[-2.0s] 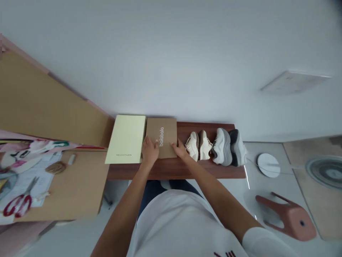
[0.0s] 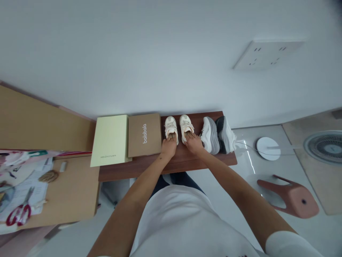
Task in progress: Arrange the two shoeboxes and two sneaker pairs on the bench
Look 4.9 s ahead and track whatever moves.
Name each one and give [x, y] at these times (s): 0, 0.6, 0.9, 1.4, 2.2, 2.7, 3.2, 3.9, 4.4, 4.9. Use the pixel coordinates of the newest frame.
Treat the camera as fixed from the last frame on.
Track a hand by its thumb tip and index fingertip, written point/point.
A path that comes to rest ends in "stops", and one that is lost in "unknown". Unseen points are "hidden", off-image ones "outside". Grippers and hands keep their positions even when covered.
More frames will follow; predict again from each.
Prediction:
large white and grey sneaker: [210, 135] [210, 135] [210, 135] [209, 134] [208, 127] [206, 124] [207, 123] [206, 130] stops
large white and grey sneaker: [226, 134] [226, 134] [226, 134] [223, 134] [223, 126] [220, 125] [222, 124] [221, 128] stops
left hand: [174, 144]/[175, 138] [175, 146]/[175, 142] [191, 149]/[192, 142] [208, 153]/[204, 149] [214, 146]/[211, 142] [212, 143]/[211, 139] [218, 140]/[214, 137] [154, 176]/[156, 181] [99, 164]/[95, 159] [85, 155]/[100, 157]
right hand: [185, 142]/[185, 139] [183, 144]/[183, 140] [208, 143]/[207, 138] [228, 154]/[231, 149] [228, 144]/[227, 142] [225, 141]/[224, 140] [225, 139]/[224, 135] [193, 178]/[190, 171] [152, 167]/[152, 159] [112, 156]/[119, 153]

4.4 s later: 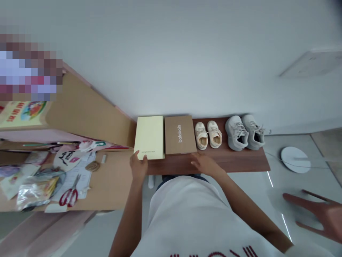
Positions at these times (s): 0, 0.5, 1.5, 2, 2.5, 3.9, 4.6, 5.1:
small cream sneaker: [201, 136] [201, 136] [201, 136] [201, 136] [201, 136] [208, 133] [209, 138] [209, 138]
small cream sneaker: [214, 134] [214, 134] [214, 134] [214, 134] [214, 134] [223, 133] [222, 137] [222, 137]
left hand: [145, 156]/[141, 151] [132, 147]/[141, 150] [149, 162]/[148, 151] [174, 148]/[170, 142] [192, 155]/[188, 144] [209, 142]/[209, 142] [247, 147]/[242, 142] [241, 144]/[240, 144]
right hand: [192, 163]/[190, 156] [153, 150]/[156, 149] [154, 154]/[155, 151] [189, 145]/[194, 141] unknown

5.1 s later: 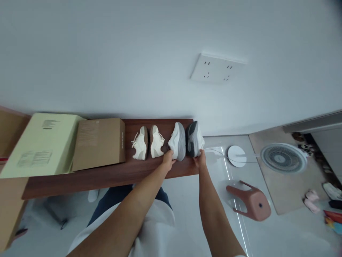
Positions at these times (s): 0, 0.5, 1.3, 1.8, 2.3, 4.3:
pale yellow shoebox: [43, 143] [43, 143] [43, 143] [45, 147] [46, 149] [49, 149]
large white and grey sneaker: [177, 141] [175, 141] [167, 142] stops
left hand: [175, 151]/[175, 151] [162, 164]/[158, 153] [92, 159]/[86, 153] [11, 171]/[28, 165] outside/[13, 164] [2, 163]/[30, 161]

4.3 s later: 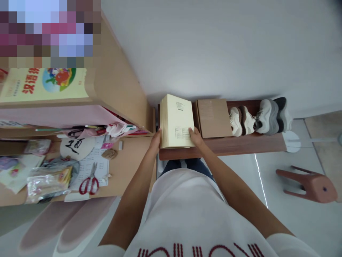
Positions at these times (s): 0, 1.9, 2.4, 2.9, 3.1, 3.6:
right hand: [189, 128]/[190, 127] [191, 129]/[192, 122] [182, 135]/[186, 130] [182, 134]/[185, 130] [182, 134]/[184, 130] [219, 128]/[220, 122]

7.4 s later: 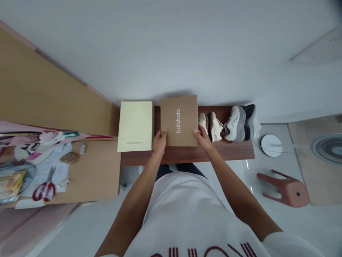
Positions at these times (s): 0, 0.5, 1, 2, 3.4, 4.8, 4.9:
brown balabala shoebox: [179, 121] [173, 123] stops
small cream sneaker: [203, 124] [203, 124] [203, 124] [199, 127] [195, 122] [194, 125] [194, 125]
small cream sneaker: [215, 127] [215, 127] [215, 127] [213, 127] [209, 122] [207, 125] [207, 125]
right hand: [195, 131]/[197, 123] [183, 133]/[186, 125] unknown

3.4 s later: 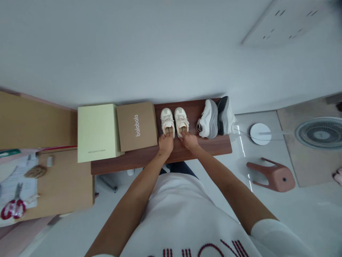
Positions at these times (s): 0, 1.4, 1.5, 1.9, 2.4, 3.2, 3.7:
large white and grey sneaker: [208, 119] [208, 118] [207, 118] [203, 117] [202, 114] stops
large white and grey sneaker: [226, 116] [225, 116] [225, 116] [222, 115] [216, 112] [221, 108] [214, 119]
left hand: [172, 139]/[172, 136] [205, 137]/[200, 133] [204, 137]/[200, 133] [208, 137]/[206, 134] [207, 131]/[207, 131] [222, 131]/[220, 130] [128, 173]/[131, 177]
right hand: [181, 138]/[181, 136] [225, 135]/[229, 130] [226, 135]/[229, 131] [224, 136]/[223, 134] [219, 132]/[217, 129] [225, 127]/[219, 119] [174, 170]/[172, 166]

